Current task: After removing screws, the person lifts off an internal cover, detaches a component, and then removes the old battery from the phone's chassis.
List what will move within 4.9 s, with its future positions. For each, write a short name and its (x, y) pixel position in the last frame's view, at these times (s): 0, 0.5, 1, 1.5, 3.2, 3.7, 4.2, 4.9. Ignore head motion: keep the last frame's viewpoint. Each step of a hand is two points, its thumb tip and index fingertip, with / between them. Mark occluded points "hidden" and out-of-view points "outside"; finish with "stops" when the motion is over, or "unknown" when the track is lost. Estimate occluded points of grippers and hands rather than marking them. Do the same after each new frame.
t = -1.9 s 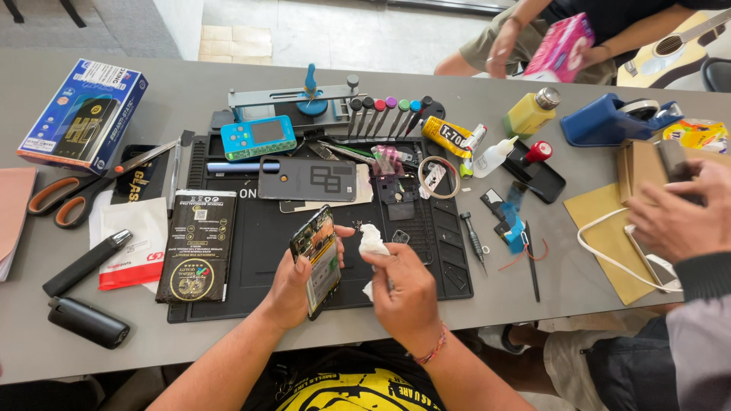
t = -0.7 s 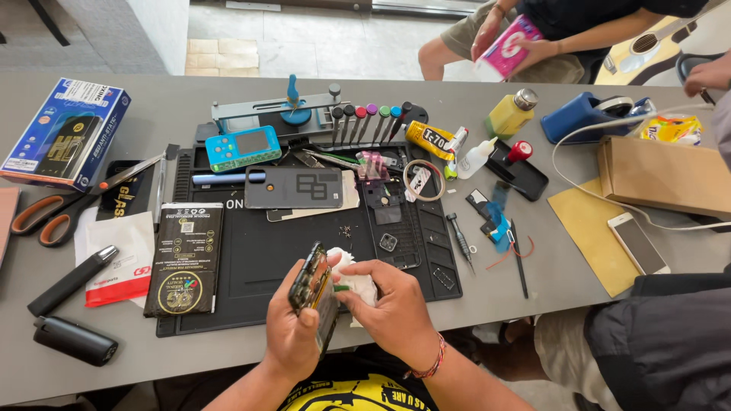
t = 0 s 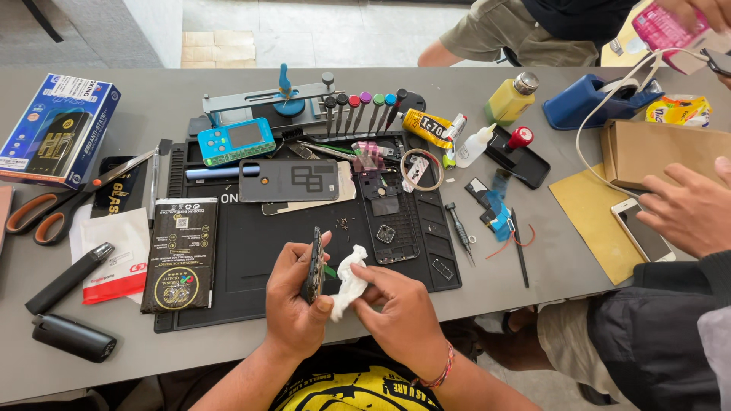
opened smartphone with exposed battery: (315, 267) (328, 283) (327, 286) (316, 309) (343, 368) (355, 377) (346, 375) (320, 321)
crumpled white tissue: (348, 282) (347, 272) (348, 282) (341, 318) (368, 386) hidden hidden (360, 320)
left hand: (325, 301)/(329, 238) (336, 322)/(345, 249) (330, 328)/(348, 257) (309, 340)/(344, 280) (355, 382)/(361, 379) unknown
right hand: (356, 298)/(350, 267) (342, 292)/(344, 266) (346, 288)/(348, 283) (340, 324)/(344, 308) (358, 377)/(376, 385) (359, 387)/(381, 404) (337, 349)/(353, 353) (342, 323)/(382, 339)

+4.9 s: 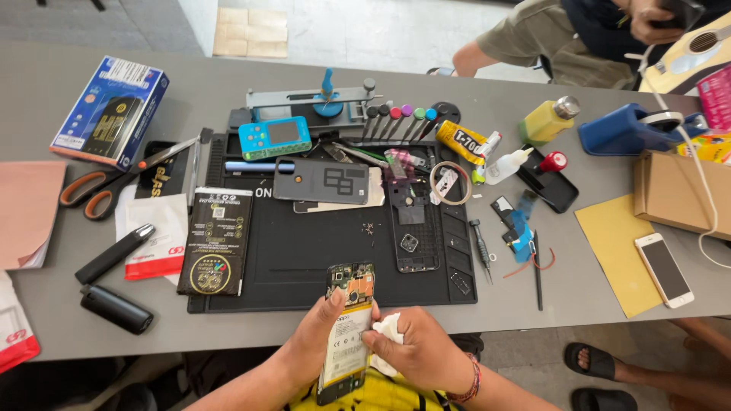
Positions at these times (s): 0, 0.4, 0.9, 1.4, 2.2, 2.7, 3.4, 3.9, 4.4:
opened smartphone with exposed battery: (346, 331) (360, 327) (343, 298) (358, 299) (364, 317) (362, 312) (375, 331) (384, 330) (375, 319)
crumpled white tissue: (387, 338) (392, 350) (475, 250) (459, 217) stops
left hand: (337, 294)/(376, 316) (376, 330)/(376, 336) (329, 275)/(372, 291) (343, 293)/(378, 287) (376, 328)/(380, 330) (373, 322)/(381, 319) (385, 350)/(382, 338) (389, 349)/(384, 338) (392, 342)/(392, 322)
right hand: (365, 334)/(402, 354) (368, 348)/(404, 361) (453, 264)/(473, 261) (358, 354)/(392, 329) (374, 345)/(401, 361) (373, 353)/(394, 351) (379, 352)/(387, 362) (387, 354)/(413, 367) (377, 336)/(399, 343)

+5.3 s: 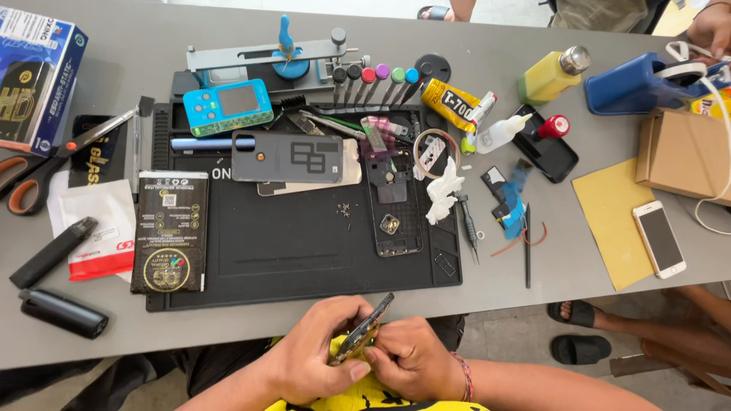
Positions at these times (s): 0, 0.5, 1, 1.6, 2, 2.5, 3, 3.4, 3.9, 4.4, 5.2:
opened smartphone with exposed battery: (362, 331) (336, 322) (304, 316) (298, 312) (301, 315) (326, 312) (329, 312) (340, 320) (330, 313) (336, 323) (347, 330)
left hand: (370, 364)/(360, 340) (326, 352)/(360, 315) (289, 319)/(331, 287) (277, 321)/(335, 293) (270, 318)/(345, 295) (305, 346)/(356, 290) (326, 353)/(361, 309) (346, 349)/(362, 328) (327, 355)/(355, 316) (330, 358)/(354, 330) (342, 357)/(354, 333)
right hand: (366, 349)/(395, 360) (355, 379)/(375, 344) (344, 332)/(356, 331) (343, 320)/(361, 331) (346, 319)/(364, 332) (326, 358)/(365, 324) (352, 323)/(377, 336) (357, 335)/(386, 348) (339, 358)/(370, 333) (354, 338)/(375, 348) (360, 339)/(388, 350)

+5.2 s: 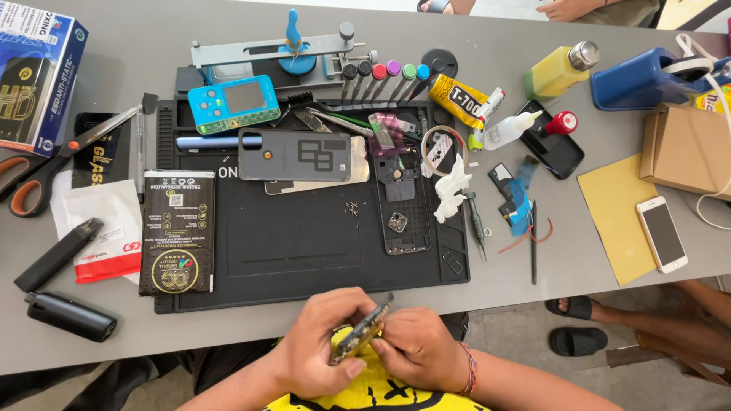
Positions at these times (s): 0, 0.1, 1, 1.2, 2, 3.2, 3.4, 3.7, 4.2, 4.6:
opened smartphone with exposed battery: (361, 331) (357, 327) (331, 357) (333, 358) (343, 311) (319, 294) (322, 291) (325, 291) (329, 309) (328, 311)
thin black pry stick: (533, 242) (533, 242) (533, 242) (533, 242) (533, 242) (551, 231) (534, 221) (533, 228) stops
left hand: (363, 361)/(369, 335) (354, 363)/(370, 331) (346, 393)/(370, 345) (349, 393)/(372, 348) (339, 335)/(375, 295) (314, 299)/(351, 291) (314, 298)/(358, 284) (308, 295)/(363, 277) (320, 327)/(367, 278) (292, 314)/(368, 287)
right hand: (373, 340)/(400, 350) (372, 337)/(397, 347) (362, 354)/(389, 362) (364, 358)/(392, 367) (372, 321)/(394, 342) (556, 269)/(557, 271) (551, 260)/(550, 258) (503, 264)/(510, 269) (361, 311)/(373, 314) (362, 324)/(375, 327)

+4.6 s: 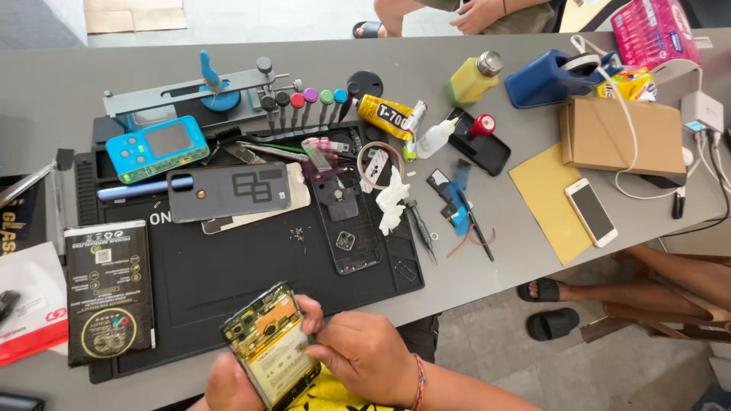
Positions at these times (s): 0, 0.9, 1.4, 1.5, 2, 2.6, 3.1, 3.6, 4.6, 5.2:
opened smartphone with exposed battery: (272, 346) (271, 344) (298, 344) (300, 343) (294, 331) (293, 330) (305, 360) (293, 382) (285, 395) outside
left hand: (225, 357)/(311, 313) (302, 346)/(310, 332) (320, 363)/(316, 360) (323, 364)/(315, 361) (299, 351)/(294, 345) (310, 345)/(309, 341) (301, 403)/(329, 357) outside/(311, 385) outside/(312, 366) outside/(297, 396)
right hand: (312, 352)/(328, 352) (299, 360)/(309, 352) (336, 371)/(352, 379) (341, 369)/(343, 375) (330, 356)/(348, 364) (325, 346)/(348, 352) (330, 371)/(364, 370) (321, 386)/(348, 387) (322, 375)/(362, 363) (314, 393)/(347, 387)

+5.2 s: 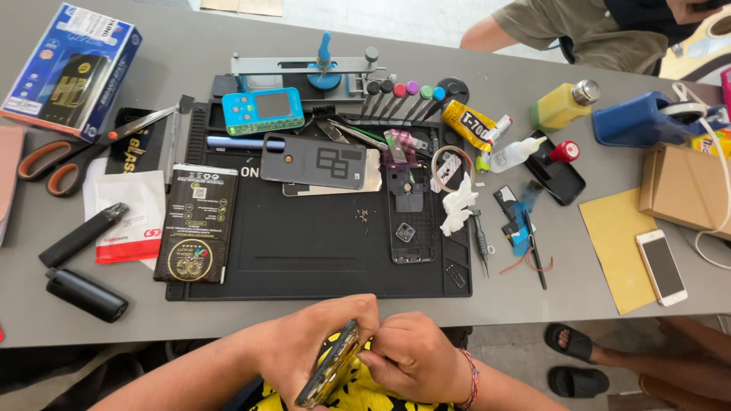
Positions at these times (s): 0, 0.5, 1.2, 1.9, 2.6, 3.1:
opened smartphone with exposed battery: (329, 365) (321, 355) (324, 344) (335, 312) (293, 294) (294, 291)
left hand: outside/(358, 348) (345, 379)/(351, 340) (349, 387)/(359, 333) (342, 314)/(365, 275) (305, 295)/(328, 260) (301, 293)/(329, 261)
right hand: (364, 355)/(392, 360) (356, 349)/(384, 354) (357, 344)/(383, 349) (481, 209)/(479, 210) (460, 163)/(463, 158) (425, 144)/(430, 147)

